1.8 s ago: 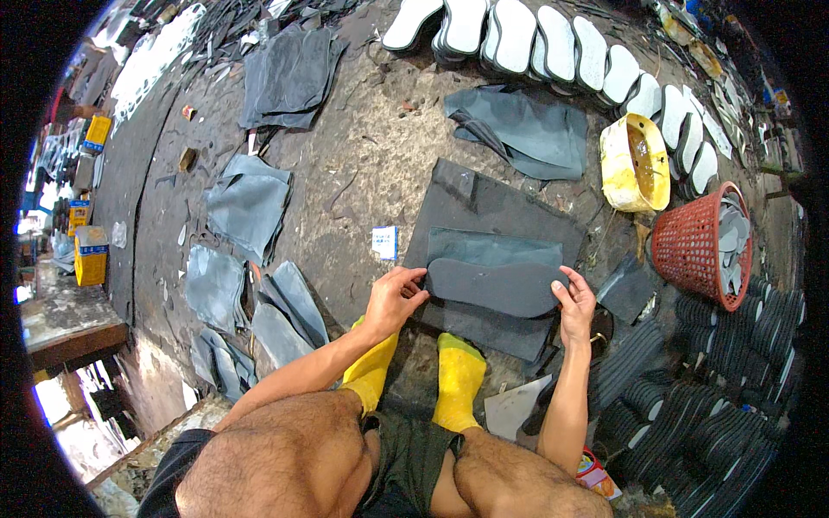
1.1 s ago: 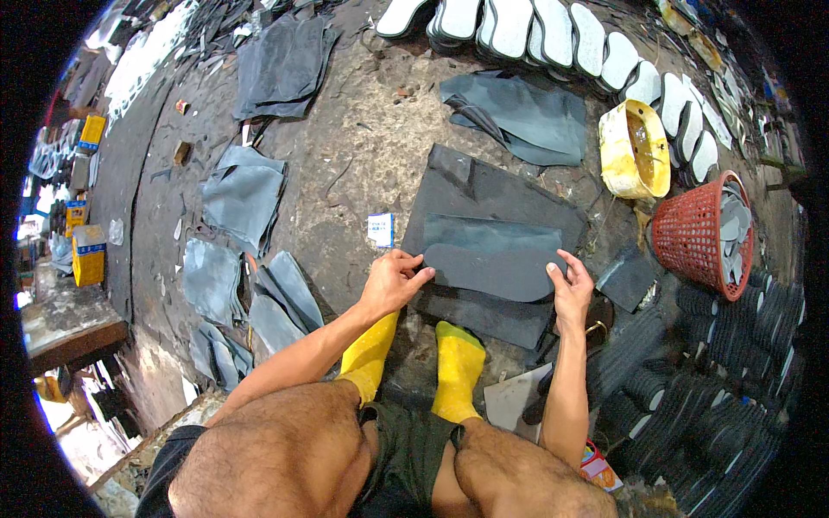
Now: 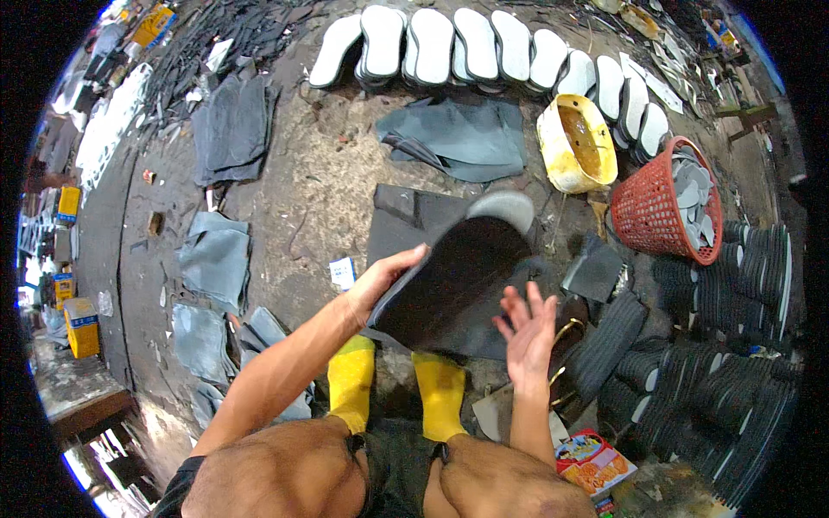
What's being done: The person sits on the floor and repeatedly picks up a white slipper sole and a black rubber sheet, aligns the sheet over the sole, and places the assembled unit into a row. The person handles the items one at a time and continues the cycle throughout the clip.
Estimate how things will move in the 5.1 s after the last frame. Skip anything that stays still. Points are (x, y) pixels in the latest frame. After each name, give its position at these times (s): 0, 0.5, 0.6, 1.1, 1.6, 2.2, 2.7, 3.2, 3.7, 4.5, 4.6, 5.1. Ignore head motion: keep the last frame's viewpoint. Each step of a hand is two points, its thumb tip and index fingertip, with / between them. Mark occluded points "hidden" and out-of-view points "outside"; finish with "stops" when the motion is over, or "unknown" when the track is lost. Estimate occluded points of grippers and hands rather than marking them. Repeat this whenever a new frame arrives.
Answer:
slipper sole, black with a white face: (447, 236) (470, 227) (468, 246) (478, 247) (465, 282) (453, 278) (407, 347) (427, 292) (412, 235) (422, 287) (422, 287) (435, 285)
black and grey rubber sheet: (460, 285) (495, 224) (487, 240) (496, 234) (473, 276) (452, 322) (418, 347) (429, 287) (462, 247) (427, 276) (427, 276) (434, 274)
left hand: (423, 253)/(444, 261) (437, 300)/(444, 250) (428, 286)/(452, 261) (421, 291)/(449, 273) (422, 341)/(441, 288) (403, 351)/(420, 314) (414, 333)/(418, 257) (387, 306)/(380, 274) (395, 307)/(393, 270) (397, 357)/(388, 310) (398, 357)/(389, 310) (380, 299)/(363, 275)
right hand: (556, 299)/(536, 284) (492, 299)/(518, 262) (497, 302)/(523, 262) (500, 315)/(518, 273) (531, 248)/(555, 200) (528, 290)/(548, 272) (482, 238)/(506, 207) (435, 254)/(438, 247) (420, 244)/(421, 229) (426, 287)/(424, 244) (441, 276)/(447, 233) (504, 269)/(508, 267)

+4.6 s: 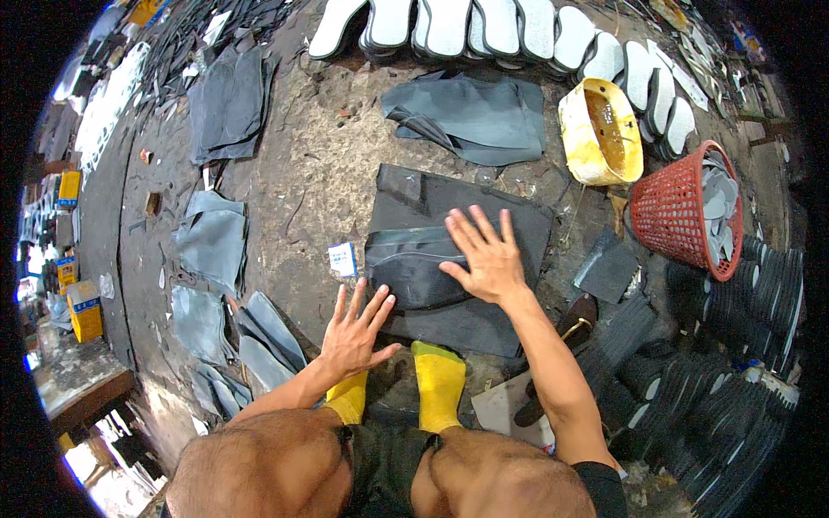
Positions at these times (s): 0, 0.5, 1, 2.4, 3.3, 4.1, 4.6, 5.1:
slipper sole, black with a white face: (425, 275) (440, 274) (377, 200) hidden hidden hidden hidden hidden
black and grey rubber sheet: (430, 265) (439, 262) (387, 186) (231, 83) stops
black and grey rubber sheet: (469, 117) (469, 117) (469, 117) (449, 91) (639, 108) (469, 182) (429, 255) (429, 255)
slipper sole, black with a white face: (391, 19) (391, 19) (391, 19) (391, 19) (391, 19) (391, 19) (391, 19) outside
black and grey rubber sheet: hidden hidden hidden hidden (454, 124) (433, 106) stops
left hand: (398, 347)/(391, 299) (382, 287)/(364, 259) (392, 261)/(390, 233) (472, 175)/(463, 146) (423, 156)/(413, 137) (369, 176)/(375, 163) (368, 195)/(373, 165) (406, 42)/(361, 16)
right hand: (447, 265)/(455, 219) (515, 260)/(519, 257) (454, 259)/(452, 245) (471, 97)/(469, 94) (653, 52)/(641, 45) (574, 222)/(574, 209) (511, 290)/(521, 269) (454, 214)/(451, 198)

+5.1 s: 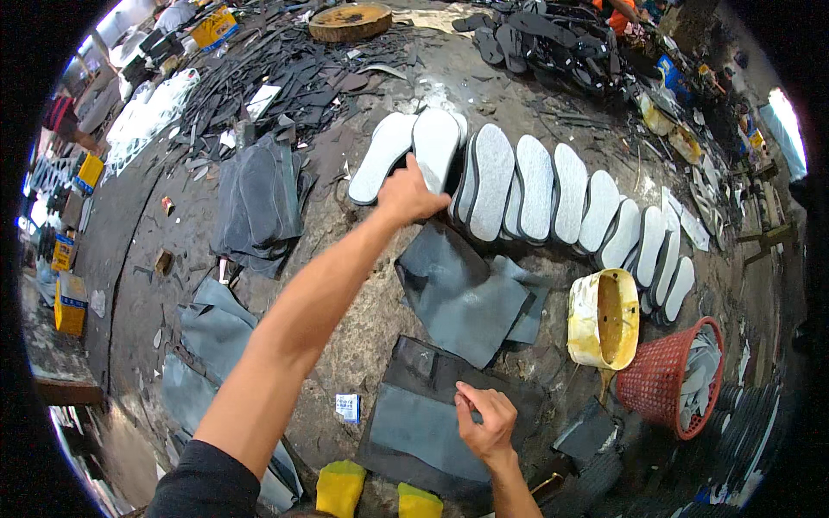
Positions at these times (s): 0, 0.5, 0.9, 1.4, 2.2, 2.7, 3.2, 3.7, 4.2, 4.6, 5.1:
black and grey rubber sheet: (427, 430) (427, 430) (427, 430) (427, 430) (427, 430) (427, 430) (427, 430) (427, 430) (488, 453) (499, 456) (466, 500)
slipper sole, black with a white face: (435, 145) (431, 144) (364, 65) (468, 332) (434, 434) (436, 438) (435, 440) (444, 448) (473, 447) (481, 452) (461, 502)
left hand: (444, 203)/(406, 157) (437, 168)/(424, 176) (343, 67)/(365, 75) (325, 287)/(386, 314) (378, 417)/(372, 404) (378, 421)/(371, 407) (382, 426)/(378, 408) (415, 452)/(434, 440) (434, 471)/(452, 429) (430, 481)/(454, 468) outside/(451, 479)
right hand: (459, 397)/(460, 385) (436, 213)/(455, 192) (436, 205)/(444, 196) (627, 305)/(606, 274) (484, 452)/(499, 433) (484, 454)/(498, 437) (483, 453)/(498, 438) (514, 460)/(539, 449) (492, 481)/(511, 456) (496, 495)/(511, 467) (508, 492)/(542, 470)

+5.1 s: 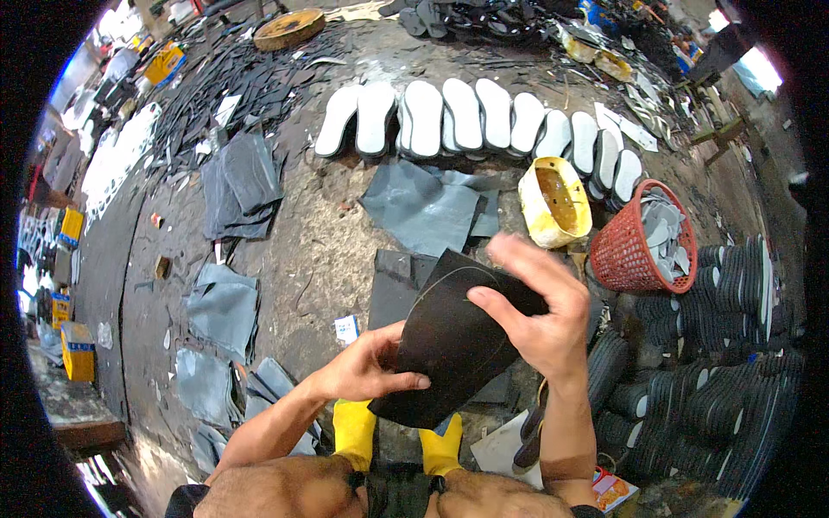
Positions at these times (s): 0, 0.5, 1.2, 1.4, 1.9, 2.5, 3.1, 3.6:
black and grey rubber sheet: (456, 339) (440, 364) (445, 325) (445, 325) (445, 325) (437, 320) (252, 171) (240, 163)
slipper sole, black with a white face: (449, 337) (435, 356) (444, 337) (444, 337) (444, 337) (430, 328) (251, 173) hidden
black and grey rubber sheet: (420, 207) (420, 207) (420, 207) (420, 207) (420, 207) (420, 207) (420, 207) (384, 179)
left hand: (426, 388)/(441, 336) (411, 397)/(432, 352) (423, 401)/(418, 388) (395, 390)/(393, 352) (390, 374)/(384, 341) (352, 340)/(332, 328) (237, 197)/(241, 207) (407, 213)/(377, 190)
right hand: (482, 297)/(499, 257) (488, 304)/(497, 289) (388, 296)/(387, 269) (386, 358)/(389, 323) (491, 313)/(497, 292) (493, 333)/(497, 331) (454, 321)/(450, 314) (412, 222)/(428, 205)

